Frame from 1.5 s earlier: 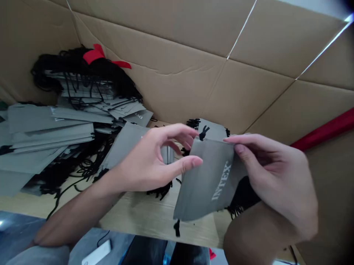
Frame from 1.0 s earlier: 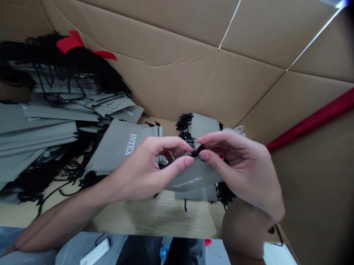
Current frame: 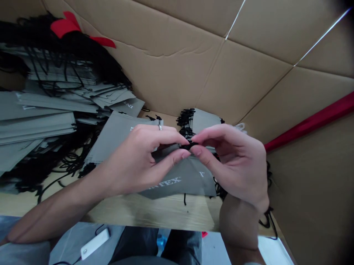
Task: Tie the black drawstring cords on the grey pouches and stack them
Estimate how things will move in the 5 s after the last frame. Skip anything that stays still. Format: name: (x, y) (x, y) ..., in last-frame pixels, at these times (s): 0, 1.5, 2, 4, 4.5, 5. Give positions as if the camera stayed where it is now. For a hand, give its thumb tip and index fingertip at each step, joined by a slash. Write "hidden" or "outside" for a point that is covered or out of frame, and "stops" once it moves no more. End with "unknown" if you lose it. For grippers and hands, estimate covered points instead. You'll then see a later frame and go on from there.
grey INTEX drawstring pouch: (174, 177) (179, 171) (177, 165) (135, 171) (142, 169) (143, 174)
grey INTEX pouch with loose cord ends: (200, 184) (200, 184) (200, 184) (190, 178) (185, 181) (189, 181)
left hand: (187, 150)/(189, 153) (187, 149)/(184, 160) (187, 148)/(190, 154) (161, 147)/(160, 158) (161, 146)/(165, 154) (167, 150)/(170, 162)
right hand: (192, 150)/(192, 144) (191, 141)/(197, 145) (191, 141)/(193, 145) (173, 158)/(175, 152) (183, 155)/(187, 153) (181, 159)/(184, 159)

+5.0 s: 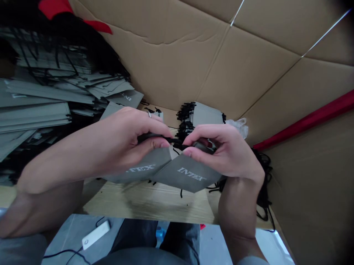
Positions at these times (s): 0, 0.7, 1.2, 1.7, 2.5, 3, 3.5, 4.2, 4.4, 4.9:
grey INTEX drawstring pouch: (141, 166) (146, 168) (150, 166) (164, 161) (165, 182) (166, 158) (181, 149) (183, 155) (179, 151) (172, 151)
grey INTEX pouch with loose cord ends: (189, 173) (192, 172) (210, 173) (201, 174) stops
left hand: (167, 140)/(170, 153) (170, 145)/(171, 159) (173, 142)/(174, 154) (167, 114)/(168, 107) (197, 147)/(199, 133) (185, 132)/(187, 134) (186, 133)/(185, 128) (190, 132)/(185, 126) (187, 129)/(186, 127) (183, 132)/(187, 129)
right hand: (182, 151)/(184, 150) (184, 154)/(186, 155) (195, 146)/(192, 146) (214, 143)/(199, 136) (177, 161)/(186, 167) (184, 145)/(187, 129) (189, 124)/(188, 129) (183, 131)/(188, 124) (188, 130)/(186, 127) (189, 131)/(185, 139)

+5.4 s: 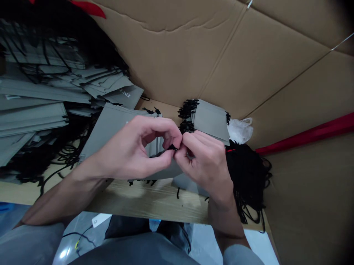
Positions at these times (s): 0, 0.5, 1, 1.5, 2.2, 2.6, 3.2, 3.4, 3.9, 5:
grey INTEX drawstring pouch: (163, 168) (172, 171) (151, 181) (137, 181) (141, 177) (150, 174) (154, 176) (155, 175) (160, 168) (172, 118)
grey INTEX pouch with loose cord ends: (189, 185) (189, 185) (189, 185) (189, 185) (187, 178) (189, 164) (192, 167) (193, 167) (194, 181) (187, 179)
left hand: (175, 155)/(179, 153) (183, 151)/(179, 145) (172, 139)/(178, 138) (166, 139)/(161, 149) (169, 141)/(170, 146) (170, 145)/(175, 149) (171, 147)/(175, 151) (171, 147)/(174, 153) (173, 142)/(177, 143) (162, 129)/(160, 112)
right hand: (183, 144)/(180, 156) (182, 154)/(183, 141) (191, 134)/(192, 131) (175, 152)/(178, 147) (183, 155)/(182, 152) (182, 154)/(182, 152) (182, 155)/(183, 154) (183, 155)/(183, 154) (183, 143)/(179, 140) (232, 115)/(231, 116)

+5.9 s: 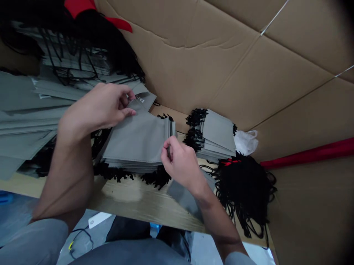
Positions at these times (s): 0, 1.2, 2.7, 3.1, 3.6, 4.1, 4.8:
grey INTEX drawstring pouch: (138, 138) (143, 131) stops
grey INTEX pouch with loose cord ends: (185, 196) (185, 196) (185, 196) (185, 196) (194, 188) (195, 186) (209, 173)
grey INTEX drawstring pouch: (219, 130) (236, 148) (164, 189) (159, 186) (155, 182) (158, 181) (155, 180)
left hand: (133, 111)/(133, 106) (204, 177)/(212, 125) (203, 152)/(202, 157) (197, 149)/(193, 159) (190, 149)/(183, 160) (185, 145)/(183, 157) (185, 148)/(186, 159)
right hand: (166, 149)/(164, 151) (268, 132)/(263, 137) (208, 151)/(214, 149) (195, 156)/(194, 157) (181, 161)/(184, 155) (190, 159)/(186, 158) (201, 151)/(202, 152)

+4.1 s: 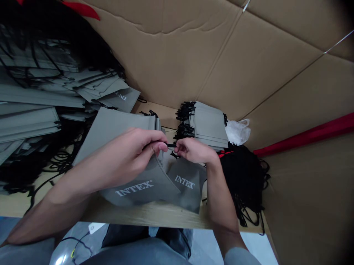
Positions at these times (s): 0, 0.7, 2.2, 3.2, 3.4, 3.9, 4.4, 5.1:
grey INTEX pouch with loose cord ends: (185, 184) (189, 172) (187, 181) stops
grey INTEX drawstring pouch: (139, 185) (137, 184) (169, 170) (160, 176) (160, 176) (153, 182) (154, 179) (169, 163)
left hand: (163, 144)/(164, 156) (164, 146)/(168, 159) (179, 147)/(180, 145) (174, 153)/(177, 152) (174, 154)/(176, 157) (173, 154)/(171, 160) (173, 153)/(175, 155) (175, 158)/(175, 162)
right hand: (180, 155)/(176, 155) (183, 148)/(184, 149) (187, 146)/(184, 145) (186, 151)/(182, 149) (187, 152)/(182, 152) (181, 159)/(180, 156) (183, 155)/(181, 152) (185, 160)/(180, 164)

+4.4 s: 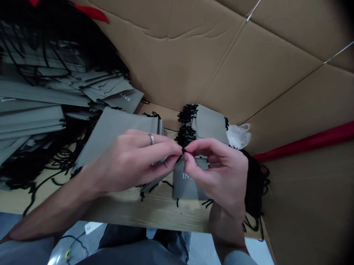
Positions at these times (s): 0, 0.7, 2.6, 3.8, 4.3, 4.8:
grey INTEX drawstring pouch: (158, 180) (173, 164) (177, 169) (160, 180) (154, 186) (167, 174)
left hand: (177, 154)/(179, 156) (179, 159)/(179, 163) (169, 167)/(189, 159) unknown
right hand: (186, 157)/(185, 153) (188, 161)/(185, 165) (193, 156)/(191, 153) (192, 157)/(188, 159) (188, 162)/(191, 160) (200, 151)/(206, 146)

